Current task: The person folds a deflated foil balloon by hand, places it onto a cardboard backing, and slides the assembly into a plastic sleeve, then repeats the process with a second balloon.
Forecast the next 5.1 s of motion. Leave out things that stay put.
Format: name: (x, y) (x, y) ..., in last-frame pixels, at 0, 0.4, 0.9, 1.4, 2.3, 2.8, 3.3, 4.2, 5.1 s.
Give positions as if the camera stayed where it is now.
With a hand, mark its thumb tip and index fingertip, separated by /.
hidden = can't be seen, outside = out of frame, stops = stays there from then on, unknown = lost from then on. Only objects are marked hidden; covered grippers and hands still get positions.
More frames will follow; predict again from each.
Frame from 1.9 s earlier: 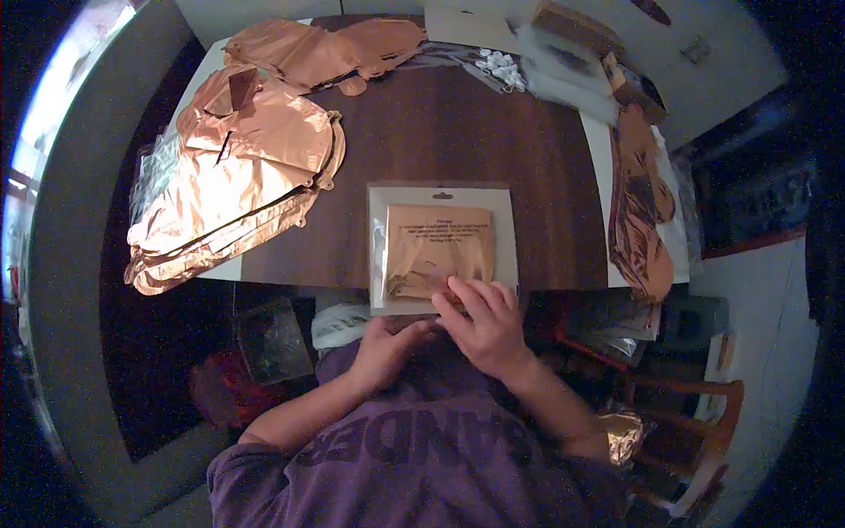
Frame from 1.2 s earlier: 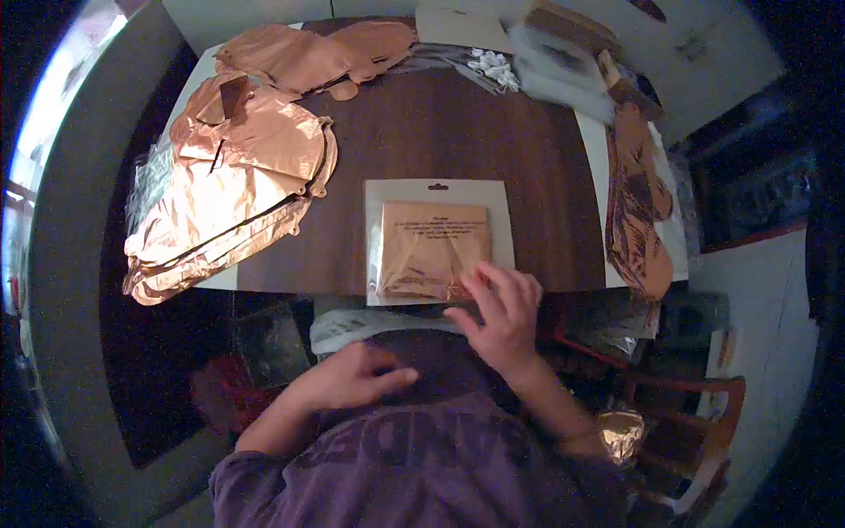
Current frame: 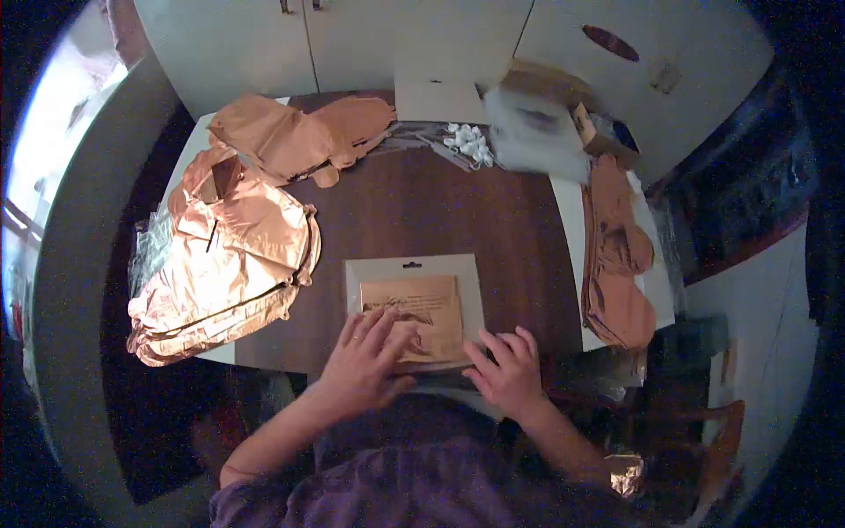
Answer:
thin clear plastic straw: hidden hidden (414, 206) (456, 384) hidden hidden hidden hidden hidden
left hand: (407, 372)/(414, 330) (421, 374)/(430, 333) (415, 380)/(422, 338) (420, 369)/(424, 355) (427, 366)/(428, 354) (425, 370)/(430, 357) (398, 381)/(411, 333) (434, 392)/(462, 347) (436, 398)/(460, 349)
right hand: (467, 373)/(469, 346) (440, 206)/(441, 203) (433, 210)/(436, 203) (479, 399)/(481, 392) (475, 355)/(486, 360) (480, 364)/(486, 342) (475, 364)/(481, 340) (490, 379)/(500, 364) (491, 371)/(497, 365)

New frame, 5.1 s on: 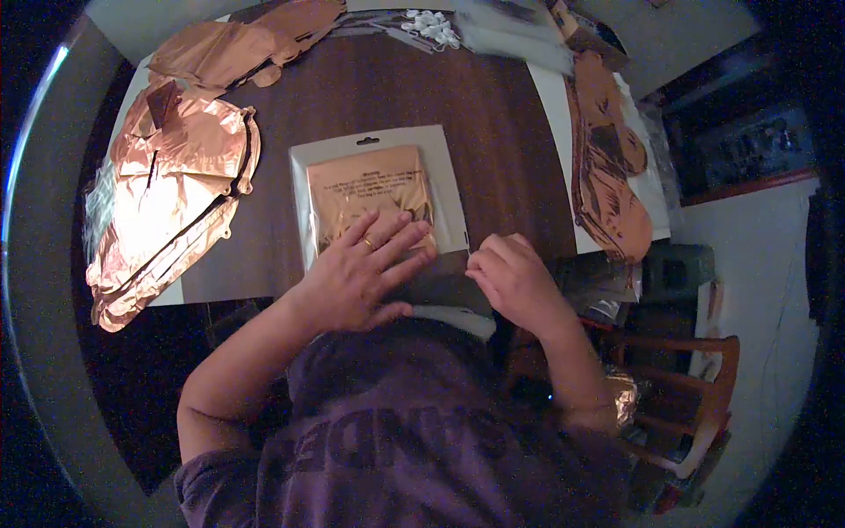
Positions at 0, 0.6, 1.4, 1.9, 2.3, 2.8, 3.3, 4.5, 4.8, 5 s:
clear plastic sleeve with cardboard and folded balloon: (375, 199) (372, 210) (373, 208) (373, 208) (388, 228) (384, 238) (547, 345) hidden hidden hidden
rose gold letter A foil balloon: (172, 182) (172, 182) (172, 182) (172, 182) (172, 182) (172, 182) (172, 182) (162, 172) (148, 155) (145, 154)
left hand: (407, 313)/(431, 249) (365, 313)/(385, 296) (223, 323)/(216, 323) (319, 330)/(313, 309) (320, 291)/(313, 287) (355, 292)/(383, 245) (463, 363)/(516, 351) (160, 216)/(156, 211) (145, 188)/(144, 193) (150, 180)/(145, 174)
right hand: (471, 276)/(478, 268) (453, 278)/(462, 272) (467, 296)/(477, 284) (450, 292)/(435, 253) (449, 287)/(458, 269) (444, 297)/(467, 258) (579, 350)/(576, 335) (662, 215)/(669, 209) (303, 155)/(301, 124) (180, 175)/(160, 154)

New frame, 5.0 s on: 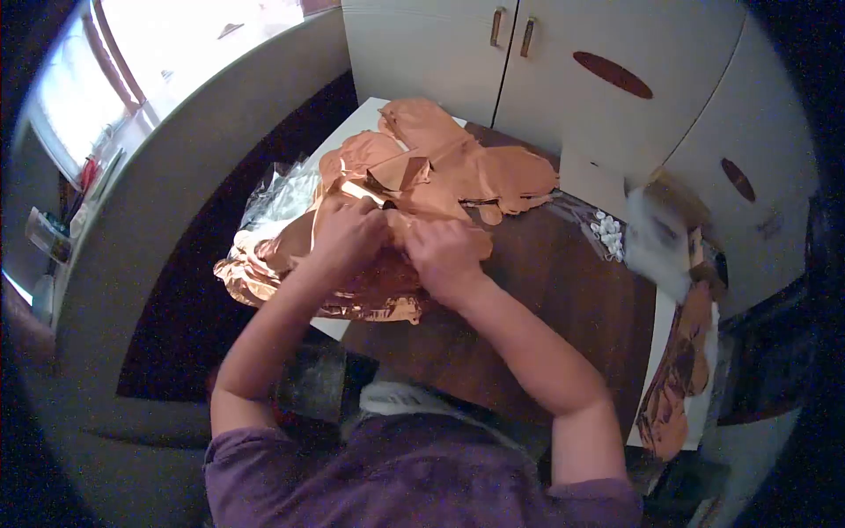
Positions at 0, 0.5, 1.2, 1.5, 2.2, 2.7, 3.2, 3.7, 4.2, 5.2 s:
rose gold letter A foil balloon: (376, 205) (371, 217) (376, 163) (412, 110) (521, 326) (548, 330) (505, 323) stops
narrow rose gold foil balloon: (680, 372) (680, 372) (680, 372) (680, 372) (680, 372) (680, 372) (680, 359) (681, 359) (723, 408) (561, 301)
left hand: (387, 239)/(383, 229) (382, 281)/(391, 244) (396, 248)/(399, 225) (391, 221)/(374, 180) (421, 205)/(418, 170) (474, 363)/(489, 328) (515, 341)/(535, 311) (659, 334)/(666, 324) (671, 370)/(684, 333) (495, 355)/(513, 312)
right hand: (411, 253)/(405, 225) (404, 247)/(409, 242) (402, 102)/(408, 106) (453, 32)/(456, 26) (595, 346)/(590, 336) (579, 377)/(588, 343) (697, 324)/(700, 328) (690, 329)/(692, 336) (754, 401)/(753, 403) (572, 268)/(582, 266)

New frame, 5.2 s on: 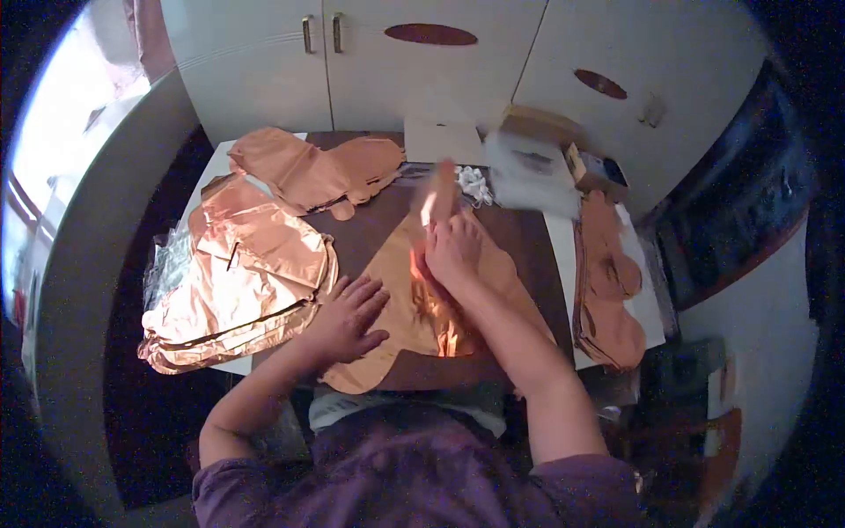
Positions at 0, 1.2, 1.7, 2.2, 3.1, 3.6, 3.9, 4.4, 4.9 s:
narrow rose gold foil balloon: (442, 264) (448, 284) (448, 284) (448, 284) (448, 284) (448, 284) (448, 284) hidden hidden
rose gold L-shaped foil balloon: (317, 174) (324, 165) (328, 166) (330, 162) (247, 27) (387, 133) (434, 156) (461, 297) (446, 301)
left hand: (383, 337)/(384, 293) (326, 194)/(328, 184) (339, 165)/(333, 174) (335, 170)/(333, 163) (212, 31)/(209, 27) (352, 137)/(357, 99) (419, 341)/(429, 298) (410, 347)/(419, 307) (406, 325)/(410, 284)
right hand: (432, 231)/(443, 225) (368, 186)/(366, 184) (362, 195)/(358, 179) (356, 182)/(360, 182) (340, 170)/(363, 148) (402, 115)/(406, 100) (499, 120)/(498, 100) (485, 382)/(477, 369) (469, 378)/(463, 368)

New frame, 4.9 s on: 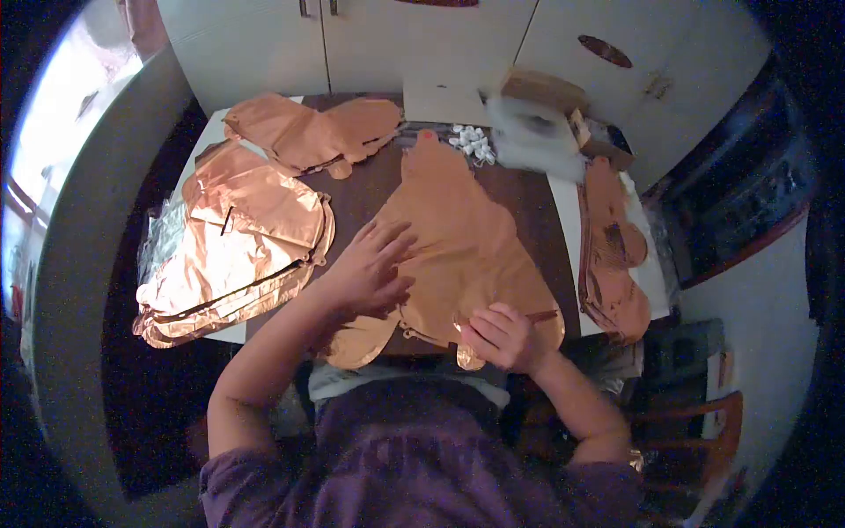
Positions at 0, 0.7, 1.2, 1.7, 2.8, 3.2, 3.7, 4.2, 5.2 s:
left hand: (407, 282)/(411, 238) (417, 297)/(422, 253) (440, 292)/(452, 258) (461, 288)/(475, 267) (443, 296)/(481, 261) (446, 304)/(481, 264) (477, 301)/(498, 274) (471, 306)/(491, 277) (449, 282)/(441, 235)
right hand: (474, 339)/(468, 329) (517, 353)/(503, 357) (528, 339)/(519, 348) (535, 329)/(529, 339) (490, 318)/(494, 284) (485, 320)/(491, 281) (482, 323)/(489, 283) (489, 364)/(496, 325) (488, 224)/(505, 222)

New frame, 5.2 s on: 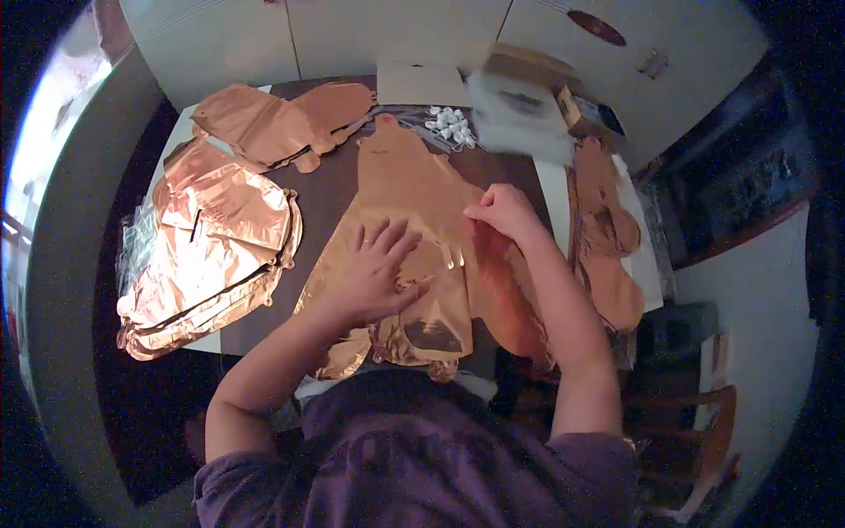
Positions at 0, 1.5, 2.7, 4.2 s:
left hand: (422, 284)/(413, 232) (435, 270)/(421, 223) (434, 263)/(425, 222) (413, 302)/(417, 240)
right hand: (467, 215)/(486, 212) (472, 211)/(485, 195) (458, 219)/(449, 192) (438, 223)/(436, 191)

